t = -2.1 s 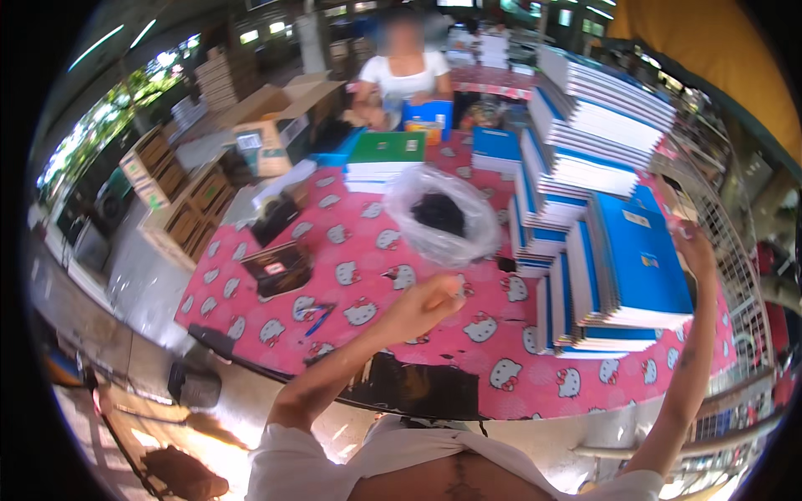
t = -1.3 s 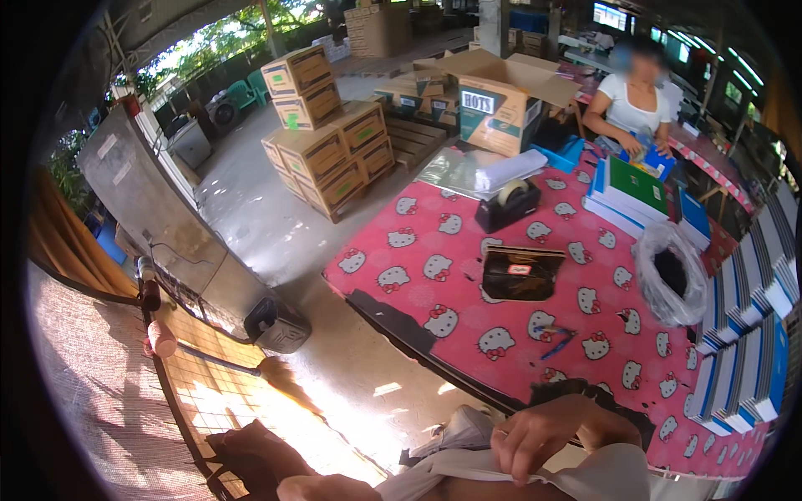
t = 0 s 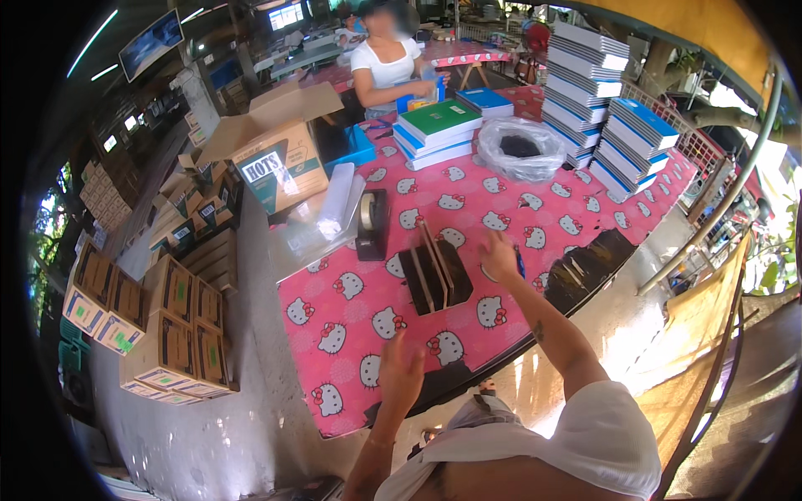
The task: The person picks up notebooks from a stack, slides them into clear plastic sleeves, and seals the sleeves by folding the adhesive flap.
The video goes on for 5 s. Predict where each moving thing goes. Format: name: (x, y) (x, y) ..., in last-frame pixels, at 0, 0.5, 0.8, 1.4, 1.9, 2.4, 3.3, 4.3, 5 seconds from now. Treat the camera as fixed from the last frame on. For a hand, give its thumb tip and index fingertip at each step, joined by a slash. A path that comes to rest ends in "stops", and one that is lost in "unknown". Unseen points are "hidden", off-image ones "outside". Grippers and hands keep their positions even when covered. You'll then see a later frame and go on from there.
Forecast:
dark brown wallet pouch: (435, 272) (453, 268) (519, 273) (510, 280) (597, 244) (683, 202) (661, 184) stops
blue pen: (519, 261) (505, 233) (503, 227) hidden hidden hidden hidden hidden hidden
black tape dispenser: (372, 224) (372, 224) (372, 224) (372, 224) (372, 224) (372, 224) (369, 220) (405, 207) (405, 207)
bunch of clear plastic sheets: (307, 238) (307, 238) (307, 238) (307, 238) (307, 238) (307, 238) (307, 238) (292, 249) (248, 47)
left hand: (416, 351)/(400, 336) (467, 279)/(443, 260) (516, 248)/(494, 221) (508, 278)/(500, 264) (597, 248)/(597, 236) (626, 191)/(622, 179) (387, 266)/(344, 260) (264, 270)/(271, 275) (298, 85)/(272, 70)
right hand: (469, 251)/(474, 235) (510, 235)/(509, 223) (498, 209)/(495, 205) (522, 269)/(513, 243) (602, 254)/(594, 236) (682, 199)/(686, 197) (653, 208)/(660, 199) (608, 257)/(620, 239) (602, 253)/(617, 237)

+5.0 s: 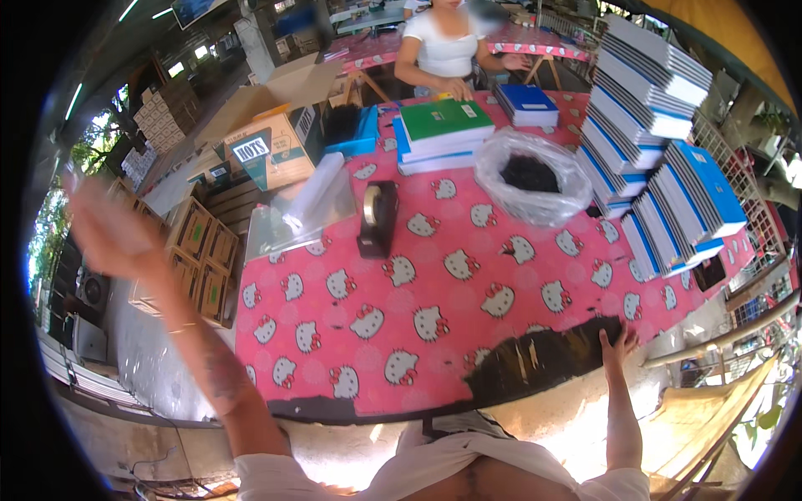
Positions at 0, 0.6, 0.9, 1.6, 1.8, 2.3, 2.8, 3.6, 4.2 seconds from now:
bunch of clear plastic sheets: (81, 175) (102, 163) (604, 456) (349, 487) hidden (289, 479) (131, 418) (234, 210) (529, 308)
left hand: (107, 203)/(101, 182) (476, 220)/(435, 178) (592, 428)/(589, 425) (280, 465)/(286, 458) unknown
right hand: (598, 332)/(626, 319) (643, 400)/(638, 393) (630, 426)/(617, 416) (607, 366)/(600, 357) (594, 340)/(586, 331) (421, 296)/(440, 269) (313, 378)/(305, 359) (472, 352)/(482, 332) (634, 376)/(612, 360)

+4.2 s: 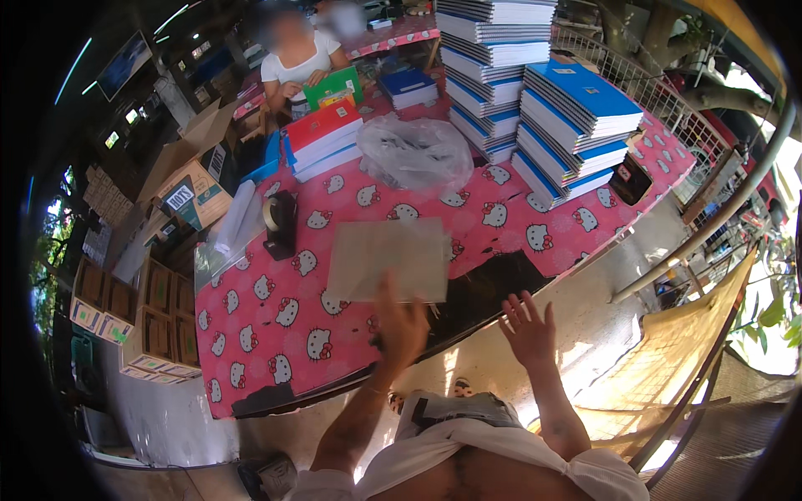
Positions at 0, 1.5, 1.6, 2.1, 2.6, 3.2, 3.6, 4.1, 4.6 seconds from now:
black tape dispenser: (279, 224) (279, 224) (279, 224) (279, 224) (279, 224) (272, 225) (267, 225) (243, 254) (244, 259)
bunch of clear plastic sheets: (388, 261) (307, 229) (321, 256) (401, 300) (412, 300) (353, 278) (356, 279) (348, 269) (363, 256)
left hand: (409, 305)/(384, 285) (240, 201)/(229, 198) (257, 205)/(247, 201) (450, 344)/(440, 321) (427, 322)/(426, 309) (269, 187)/(264, 177) (273, 244)/(244, 243) (262, 271)/(237, 279) (372, 298)/(359, 273)
right hand: (550, 304)/(520, 294) (423, 268)/(423, 233) (419, 281)/(410, 256) (469, 299)/(448, 302) (463, 314)/(452, 308) (472, 351)/(473, 349) (436, 372)/(440, 367) (416, 373)/(418, 367) (616, 138)/(609, 161)

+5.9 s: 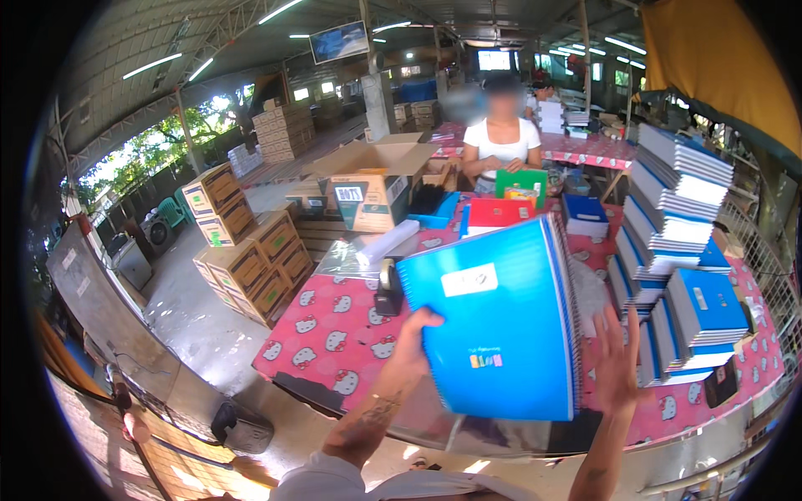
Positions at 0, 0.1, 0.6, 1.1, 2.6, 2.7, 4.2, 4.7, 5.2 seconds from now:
bundle of blue spiral notebooks: (495, 323) (446, 330) (331, 336) (328, 327) (485, 347) stops
single clear plastic wrapping sheet: hidden hidden hidden hidden hidden hidden (483, 346) (484, 336) (490, 329)
left hand: (442, 318)/(456, 297) (393, 338)/(401, 311) (310, 355)/(307, 335) (323, 323)/(299, 274) (462, 338)/(438, 347) (462, 337)/(438, 347) (412, 314)/(410, 314) (486, 287)/(486, 285) (490, 292)/(491, 285)
right hand: (627, 396)/(612, 311) (529, 354)/(533, 284) (348, 340)/(360, 305) (342, 341)/(360, 309) (528, 350)/(524, 357) (528, 350)/(524, 357) (491, 366)/(498, 347) (443, 386)/(456, 363) (449, 388)/(461, 364)

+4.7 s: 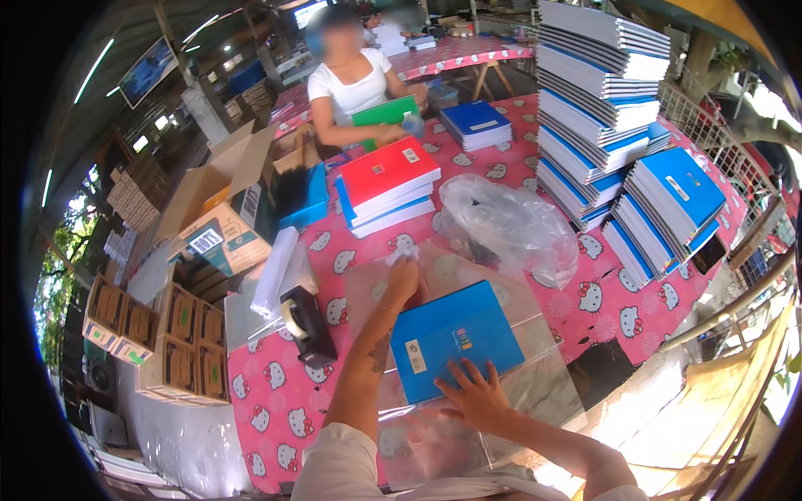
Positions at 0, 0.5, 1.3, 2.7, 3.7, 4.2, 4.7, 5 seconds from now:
single clear plastic wrapping sheet: (449, 328) (451, 318) (456, 333) (455, 335) (455, 340) (462, 338) (457, 339) (456, 340)
left hand: (417, 265)/(416, 261) (425, 268)/(422, 261) (459, 344)/(459, 333) (461, 350)/(459, 335) (313, 341)/(316, 341) (358, 352)/(357, 352) (464, 348)/(444, 362) (461, 378)/(442, 378)
right hand: (443, 413)/(440, 381) (450, 411)/(446, 380) (450, 396)/(445, 366) (471, 396)/(463, 347) (485, 382)/(477, 343) (488, 382)/(483, 348) (471, 376)/(472, 345) (459, 320)/(459, 310)

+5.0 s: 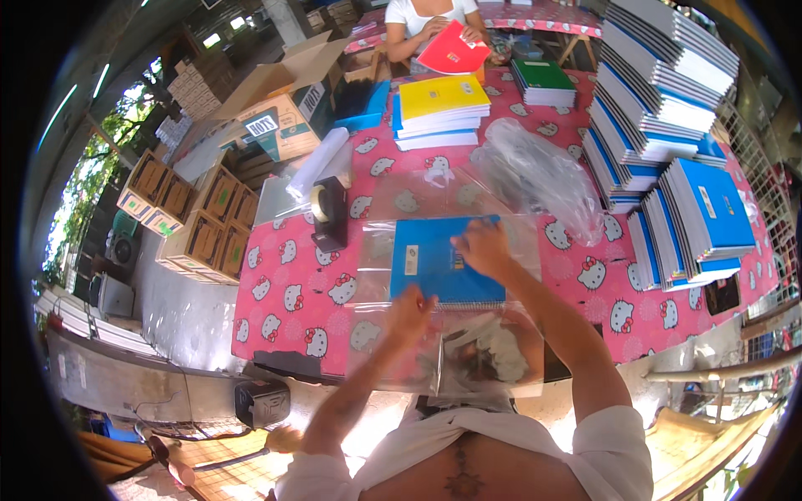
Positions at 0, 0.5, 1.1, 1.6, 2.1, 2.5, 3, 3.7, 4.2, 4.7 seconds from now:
single clear plastic wrapping sheet: (446, 262) (439, 272) (442, 284) (442, 280) stops
left hand: (439, 299)/(424, 294) (406, 297)/(400, 276) (406, 374)/(395, 334) (417, 356)/(415, 333) (397, 312)/(393, 301) (398, 322)/(387, 304) (423, 349)/(426, 328) (392, 313)/(385, 307) (416, 342)/(425, 329) (431, 335)/(438, 325)
right hand: (455, 243)/(459, 235) (480, 290)/(480, 277) (470, 386)/(489, 342) (449, 352)/(455, 335) (484, 319)/(494, 309) (477, 335)/(473, 318) (458, 345)/(458, 326) (484, 324)/(492, 316) (462, 344)/(458, 327) (457, 342)/(461, 325)

